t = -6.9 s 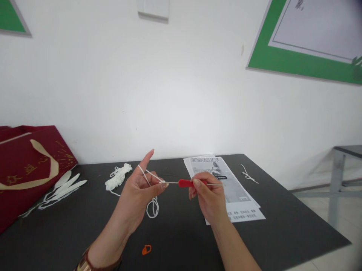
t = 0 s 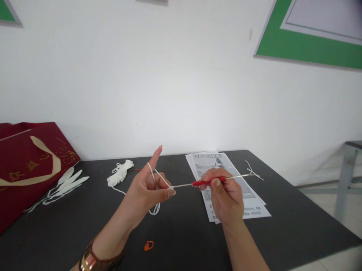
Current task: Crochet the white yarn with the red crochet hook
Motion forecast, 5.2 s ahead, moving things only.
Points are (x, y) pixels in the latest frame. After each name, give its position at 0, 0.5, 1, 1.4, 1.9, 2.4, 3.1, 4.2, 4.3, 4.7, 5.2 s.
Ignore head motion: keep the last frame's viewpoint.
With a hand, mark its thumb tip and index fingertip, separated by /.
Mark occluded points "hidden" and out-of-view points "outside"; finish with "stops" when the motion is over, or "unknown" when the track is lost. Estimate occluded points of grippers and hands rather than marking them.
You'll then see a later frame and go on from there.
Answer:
red crochet hook: (208, 181) (208, 179) (194, 175) (188, 192) (196, 182) (203, 182) stops
white yarn: (167, 184) (169, 188) (169, 180) (165, 176) (162, 179) (161, 182) (162, 187) (161, 194) (162, 195) (164, 192) (162, 190)
left hand: (177, 189)/(159, 149) (176, 195)/(165, 153) (176, 182)/(158, 151) (172, 177)/(157, 154) (167, 183)/(169, 156) (163, 188)/(171, 159) (165, 194)/(170, 160) (163, 203)/(175, 169) (164, 203)/(174, 168) (168, 200)/(173, 166) (164, 199)/(174, 167)
right hand: (215, 178)/(208, 179) (215, 171)/(208, 177) (199, 168)/(193, 172) (185, 193)/(180, 184) (200, 183)/(195, 180) (208, 183)/(202, 181) (209, 178)/(203, 178) (208, 182)/(203, 182) (208, 179)/(203, 180) (207, 179)/(202, 180) (207, 182)/(204, 181)

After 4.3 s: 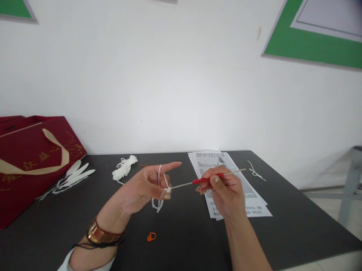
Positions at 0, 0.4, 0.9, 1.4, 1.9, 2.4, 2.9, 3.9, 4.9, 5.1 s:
white yarn: (167, 188) (168, 186) (167, 184) (166, 176) (164, 173) (164, 170) (165, 173) (167, 181) (168, 184) (170, 185)
left hand: (169, 196)/(179, 164) (173, 193)/(177, 162) (169, 192)/(179, 163) (171, 180)/(174, 156) (171, 175)/(167, 149) (170, 174)/(163, 146) (170, 178)/(168, 149) (168, 187)/(180, 167) (171, 190)/(178, 166) (176, 190)/(181, 169)
right hand: (212, 175)/(207, 176) (211, 175)/(206, 176) (211, 177)/(208, 177) (210, 180)/(207, 176) (211, 180)/(208, 176) (210, 171)/(209, 170) (213, 168)/(209, 170) (214, 174)/(213, 174) (212, 169)/(211, 175) (215, 165)/(212, 174)

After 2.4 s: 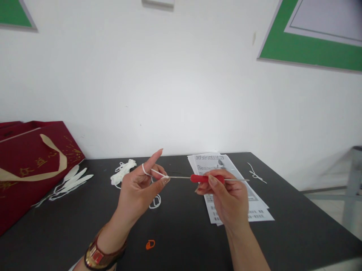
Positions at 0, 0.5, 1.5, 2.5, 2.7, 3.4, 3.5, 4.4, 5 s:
red crochet hook: (207, 179) (207, 177) (208, 182) (207, 181) (207, 179) (204, 175) (204, 175) (203, 177) (197, 174)
white yarn: (162, 175) (164, 179) (166, 186) (167, 189) (169, 191) (170, 182) (170, 182) (168, 179) (165, 174)
left hand: (168, 179)/(161, 151) (169, 183)/(166, 154) (167, 193)/(179, 171) (170, 196)/(177, 170) (175, 196)/(180, 173) (179, 186)/(180, 165) (180, 184)/(180, 164) (176, 182)/(172, 155) (173, 177)/(154, 147)
right hand: (209, 176)/(208, 175) (212, 172)/(208, 174) (213, 179)/(212, 179) (212, 174)/(210, 180) (214, 169)/(212, 178) (211, 165)/(211, 178) (210, 165)/(211, 178) (209, 171)/(208, 178) (206, 167)/(198, 171)

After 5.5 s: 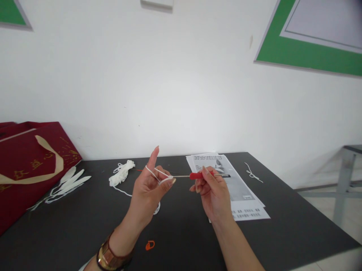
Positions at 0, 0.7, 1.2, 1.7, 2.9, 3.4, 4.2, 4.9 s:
red crochet hook: (199, 175) (209, 179) (198, 176) (194, 174) (208, 176) (201, 176) (201, 176) (202, 180)
white yarn: (167, 177) (169, 180) (166, 176) (167, 175) (171, 180) (171, 181) (170, 180) (170, 185)
left hand: (173, 178)/(157, 148) (174, 182)/(165, 151) (173, 178)/(166, 154) (174, 177)/(172, 157) (175, 182)/(171, 154) (172, 181)/(175, 159) (176, 182)/(174, 160) (176, 190)/(177, 185)
right hand: (204, 169)/(203, 176) (212, 174)/(210, 179) (202, 170)/(198, 172) (199, 169)/(194, 172) (211, 169)/(208, 176) (204, 167)/(204, 175) (204, 166)/(204, 176) (206, 167)/(207, 183)

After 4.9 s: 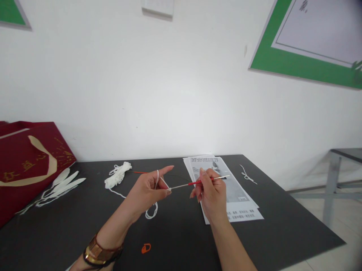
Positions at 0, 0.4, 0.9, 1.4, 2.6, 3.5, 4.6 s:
white yarn: (167, 187) (169, 193) (170, 196) (167, 196) (164, 179) stops
left hand: (172, 192)/(174, 187) (174, 199)/(179, 176) (174, 204)/(181, 180) (171, 203)/(179, 179) (168, 181)/(169, 173) stops
right hand: (202, 169)/(203, 184) (202, 169)/(204, 184) (197, 167)/(200, 181) (203, 169)/(203, 183) (212, 172)/(207, 181) (211, 173)/(207, 182) (207, 174)/(203, 180)

